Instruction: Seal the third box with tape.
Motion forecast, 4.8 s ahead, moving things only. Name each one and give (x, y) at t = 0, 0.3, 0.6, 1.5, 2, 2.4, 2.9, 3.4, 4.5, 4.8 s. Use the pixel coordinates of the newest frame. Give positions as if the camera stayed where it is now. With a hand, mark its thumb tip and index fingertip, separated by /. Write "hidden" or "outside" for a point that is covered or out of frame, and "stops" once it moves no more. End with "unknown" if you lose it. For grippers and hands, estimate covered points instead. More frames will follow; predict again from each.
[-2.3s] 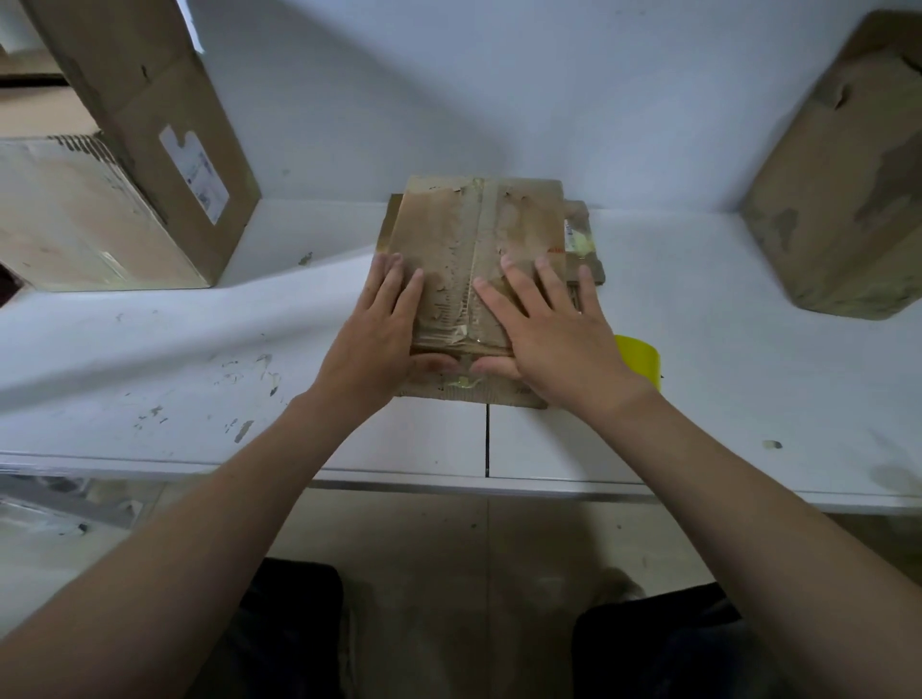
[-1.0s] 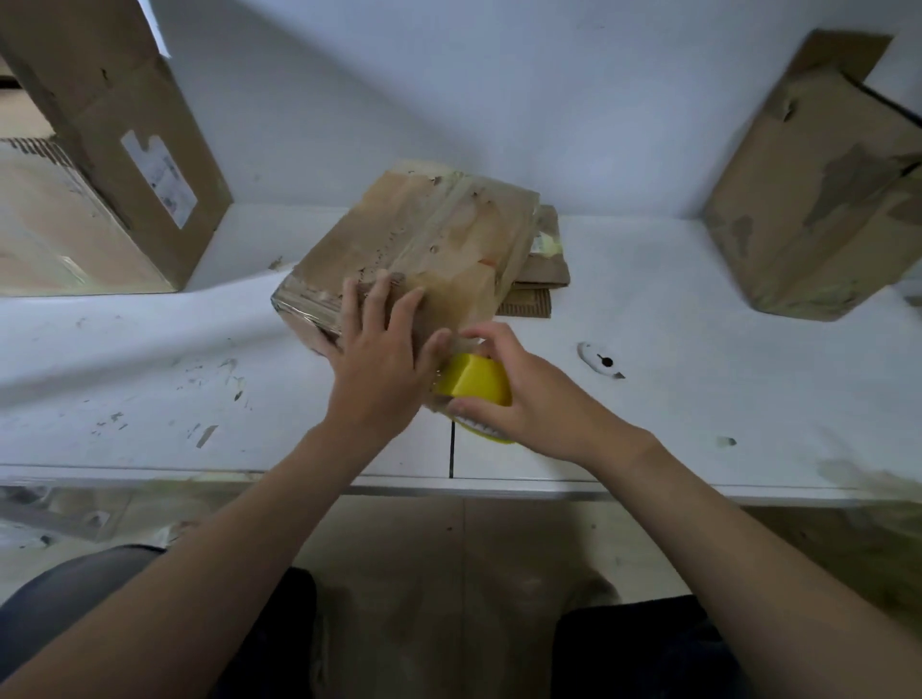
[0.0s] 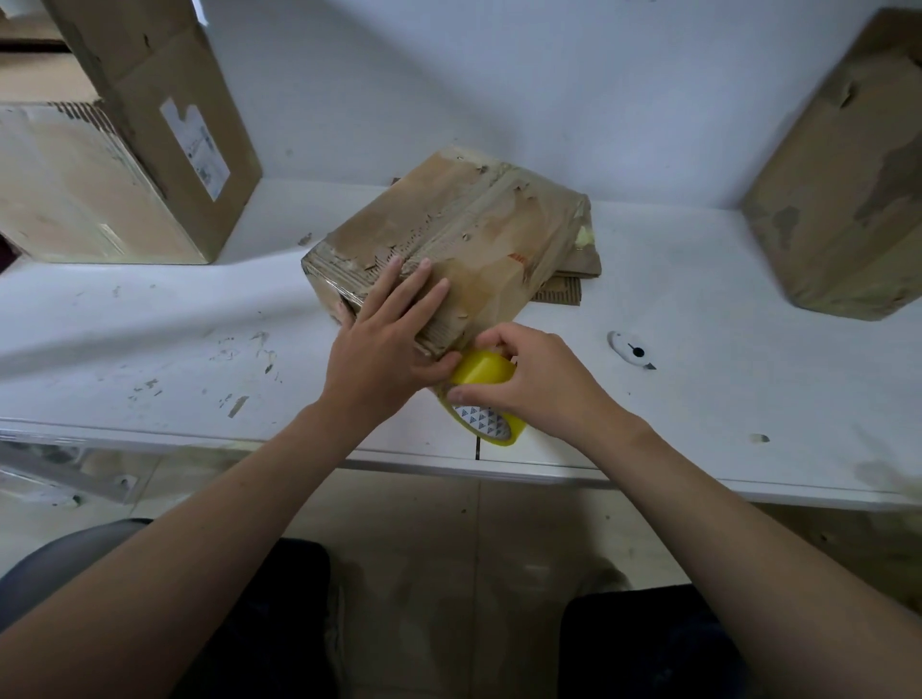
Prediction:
yellow tape roll: (483, 396) (431, 407) (422, 417) (445, 428) (451, 419) (455, 430) (460, 431) (463, 432) (475, 445) (475, 444)
small white box cutter: (631, 350) (631, 350) (631, 350) (631, 350) (617, 355) (554, 374) (425, 351) (412, 366) (508, 358) (485, 368)
left hand: (461, 352)/(441, 283) (406, 354)/(408, 288) (397, 355)/(413, 294) (423, 388)/(392, 391) (436, 374)/(421, 372) (429, 388)/(422, 383) (426, 390)/(420, 382) (423, 392)/(422, 386) (451, 402)/(435, 389) (451, 404)/(434, 392)
right hand: (445, 395)/(470, 345) (417, 412)/(428, 363) (402, 415)/(435, 388) (442, 369)/(436, 375) (620, 357)/(614, 369) (552, 377)/(560, 384) (422, 365)/(411, 346) (409, 371)/(401, 356) (499, 367)/(488, 352) (480, 372)/(466, 357)

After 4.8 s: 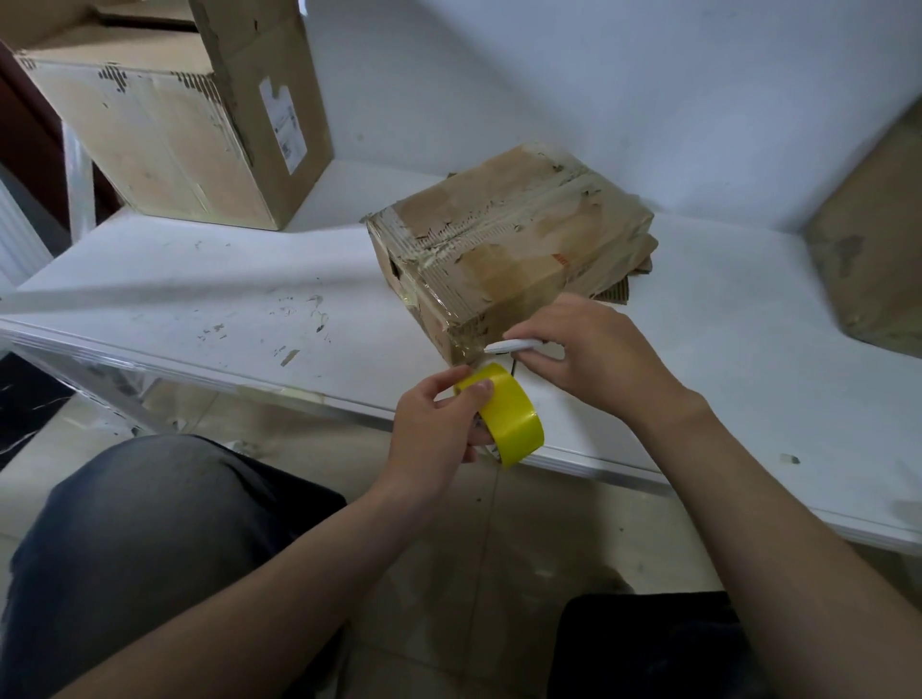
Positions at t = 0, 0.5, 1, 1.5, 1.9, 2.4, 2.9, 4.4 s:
worn medium cardboard box: (507, 249) (507, 249) (508, 250) (503, 248) (498, 247) (498, 244) (493, 237) (493, 237)
yellow tape roll: (501, 415) (502, 425) (396, 389) (402, 366) (396, 370) (387, 334) (458, 268) (516, 260)
small white box cutter: (520, 347) (587, 382) stops
left hand: (484, 375)/(469, 364) (491, 380)/(478, 366) (416, 351)/(420, 337) (406, 327)/(409, 312) (402, 328)/(401, 313) (374, 291)/(370, 275) (452, 235)/(452, 205) (521, 192)/(527, 187)
right hand: (514, 349)/(503, 334) (574, 370)/(582, 370) (461, 311)/(451, 278) (457, 347)/(454, 273) (449, 331)/(447, 274) (440, 349)/(445, 274) (558, 266)/(545, 252) (604, 242)/(607, 245)

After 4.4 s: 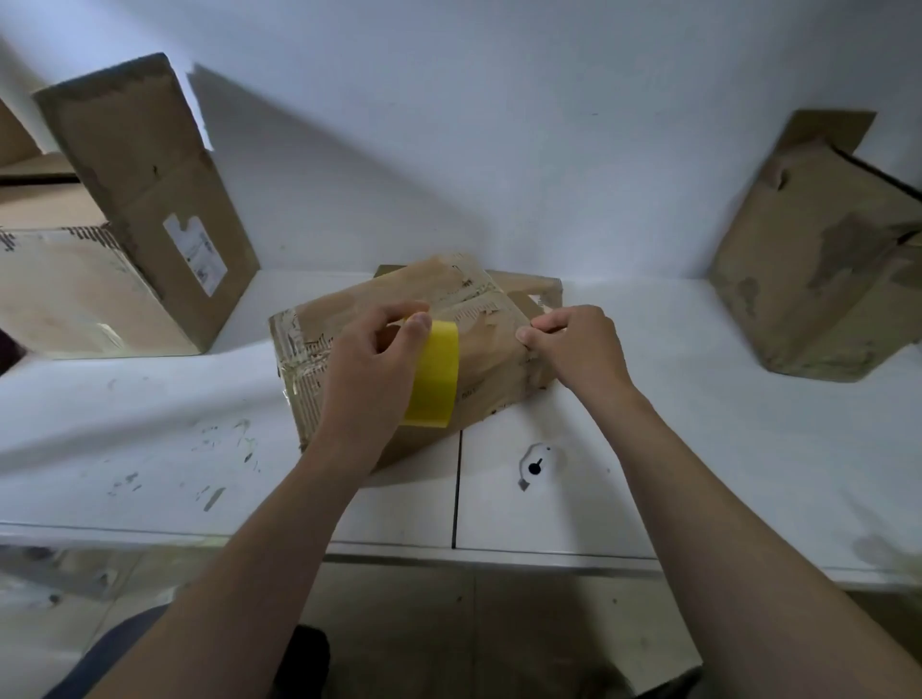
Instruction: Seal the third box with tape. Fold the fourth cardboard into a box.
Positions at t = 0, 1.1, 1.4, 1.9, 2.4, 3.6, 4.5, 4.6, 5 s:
worn medium cardboard box: (411, 353) (411, 353) (411, 353) (411, 353) (411, 353) (411, 353) (394, 336) (390, 313) (378, 243)
yellow tape roll: (428, 372) (478, 383) (456, 417) (465, 421) (467, 417) (636, 436) stops
left hand: (419, 308)/(427, 301) (486, 388)/(466, 377) (463, 354)/(466, 332) (453, 364)/(451, 368) (470, 377)/(442, 366) (540, 409)/(540, 388) (309, 308)/(251, 288) (306, 289)/(229, 252) (259, 230)/(133, 134)
right hand: (520, 329)/(525, 330) (501, 332)/(505, 341) (477, 337)/(479, 346) (472, 359)/(512, 278) (478, 373)/(473, 370) (607, 425)/(610, 404) (484, 273)/(522, 242) (496, 252)/(546, 211) (515, 208)/(578, 193)

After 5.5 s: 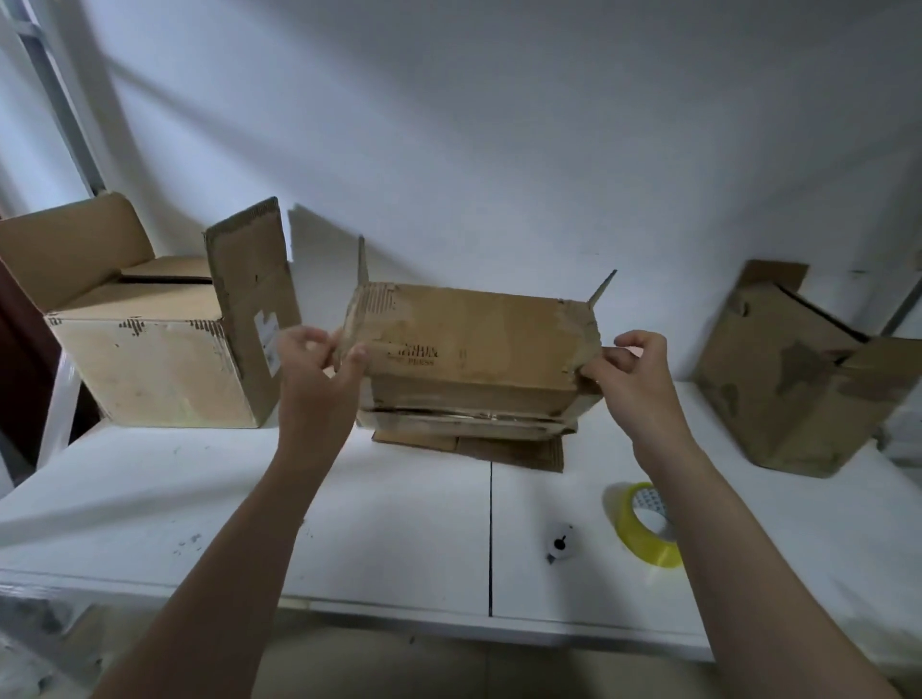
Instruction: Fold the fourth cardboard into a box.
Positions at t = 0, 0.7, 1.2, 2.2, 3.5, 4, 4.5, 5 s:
worn medium cardboard box: (473, 357) (430, 365) (359, 366) stops
small folding cardboard box with label: (538, 390) (538, 390) (538, 390) (538, 390) (443, 477) (438, 478) (446, 487) (450, 489)
left hand: (360, 345)/(332, 338) (372, 398)/(369, 334) (355, 441)/(340, 383) (479, 446)/(484, 428) (344, 426)/(383, 404) (392, 527)/(388, 408) (403, 536)/(395, 412) (396, 494)/(405, 461)
right hand: (584, 362)/(613, 341) (518, 403)/(512, 350) (425, 437)/(429, 386) (566, 455)/(561, 430) (524, 441)/(499, 399) (493, 508)/(483, 415) (498, 545)/(475, 483) (496, 550)/(476, 434)

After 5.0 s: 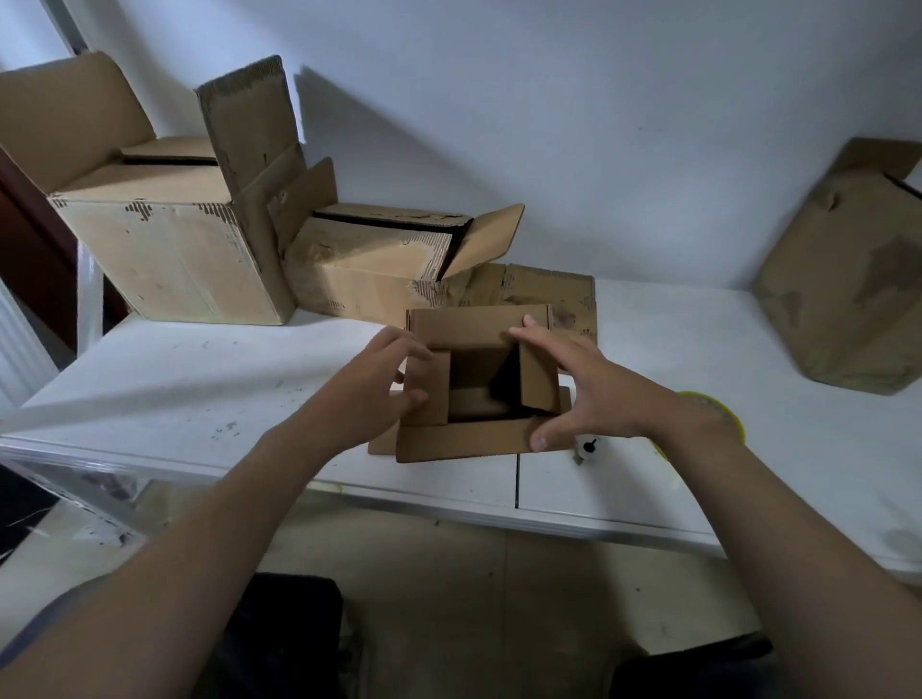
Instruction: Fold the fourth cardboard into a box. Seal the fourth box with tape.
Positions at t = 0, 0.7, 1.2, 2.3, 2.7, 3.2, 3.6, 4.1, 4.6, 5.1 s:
yellow tape roll: (700, 425) (700, 425) (700, 425) (590, 312) (491, 321) (499, 333) (487, 325) (488, 325) (494, 327) (494, 332)
left hand: (424, 390)/(433, 358) (420, 358)/(421, 313) (414, 326)/(433, 357) (482, 382)/(485, 341) (432, 315)/(457, 323) (451, 307)/(460, 327) (476, 317)/(467, 298) (466, 321)/(463, 314) (450, 317)/(447, 330) (422, 320)/(424, 331)
right hand: (529, 447)/(511, 331) (529, 359)/(526, 365) (526, 373)/(526, 341) (594, 301)/(594, 303) (526, 323)/(507, 323) (545, 329)/(520, 334) (508, 317)/(489, 288) (482, 330)/(480, 281) (480, 294)/(471, 279) (516, 332)/(483, 277)

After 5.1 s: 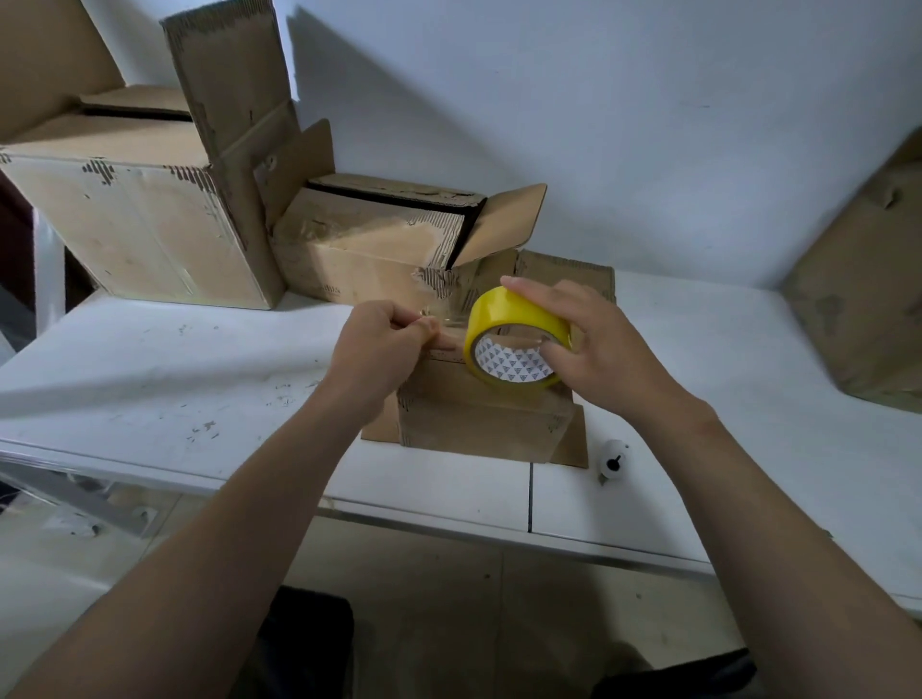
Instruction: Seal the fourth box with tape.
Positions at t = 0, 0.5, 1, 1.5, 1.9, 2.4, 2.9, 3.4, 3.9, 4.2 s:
yellow tape roll: (517, 337) (500, 335) (457, 334) (455, 332) (455, 333) (504, 339) (490, 338) (528, 345) (526, 346) (597, 366)
small folding cardboard box with label: (487, 401) (487, 401) (487, 401) (487, 401) (483, 399) (489, 399) (472, 400) (455, 395) (446, 392) (446, 392)
left hand: (432, 318)/(434, 332) (383, 316)/(387, 336) (379, 353)/(380, 368) (400, 365)/(391, 389) (443, 385)/(439, 321) (446, 389)/(429, 329) (442, 388)/(413, 324) (454, 396)/(411, 324) (514, 416)/(450, 324) (513, 421)/(445, 322)
right hand: (542, 338)/(508, 272) (534, 339)/(501, 264) (499, 319)/(450, 264) (501, 324)/(450, 265) (499, 324)/(451, 269) (550, 336)/(489, 293) (505, 355)/(513, 280) (560, 350)/(541, 293) (551, 365)/(544, 298) (625, 368)/(584, 328)

